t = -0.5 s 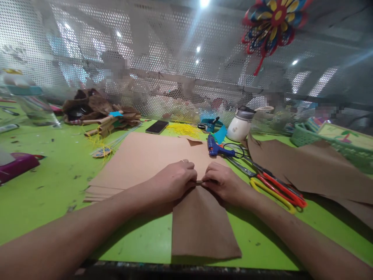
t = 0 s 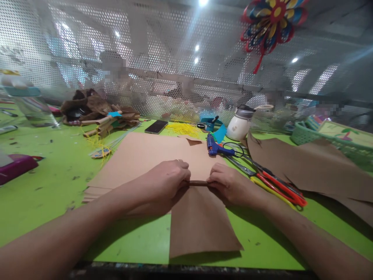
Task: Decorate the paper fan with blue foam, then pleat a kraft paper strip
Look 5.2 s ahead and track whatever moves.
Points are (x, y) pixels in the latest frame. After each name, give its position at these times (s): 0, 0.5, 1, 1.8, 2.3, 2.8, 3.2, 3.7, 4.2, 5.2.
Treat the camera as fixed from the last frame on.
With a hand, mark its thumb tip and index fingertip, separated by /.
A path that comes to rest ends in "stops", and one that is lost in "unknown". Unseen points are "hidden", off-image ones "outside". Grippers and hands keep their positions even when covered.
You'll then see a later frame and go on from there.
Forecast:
brown kraft paper strip: (202, 220) (198, 222) (198, 222) (194, 224) (199, 217) (202, 218) (205, 223) (203, 227) (209, 224) (204, 224)
left hand: (187, 184)/(187, 189) (182, 184)/(181, 187) (184, 186)/(181, 190) (190, 167)/(184, 178) (206, 174)/(189, 190) (206, 175)/(193, 189) (204, 183)/(196, 195) (202, 186)/(199, 195) (201, 182)/(187, 196) (200, 183)/(190, 194)
right hand: (211, 183)/(208, 188) (214, 188)/(211, 188) (213, 188)/(214, 192) (210, 182)/(209, 191) (216, 177)/(205, 174) (217, 174)/(207, 161) (207, 172)/(214, 184) (207, 179)/(210, 186) (212, 175)/(217, 184) (210, 179)/(212, 188)

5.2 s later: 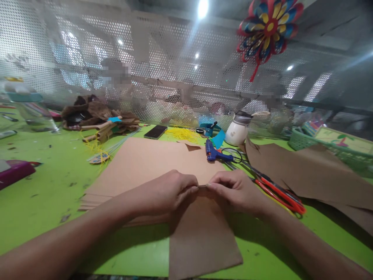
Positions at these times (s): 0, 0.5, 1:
brown kraft paper strip: (202, 233) (210, 234) (213, 233)

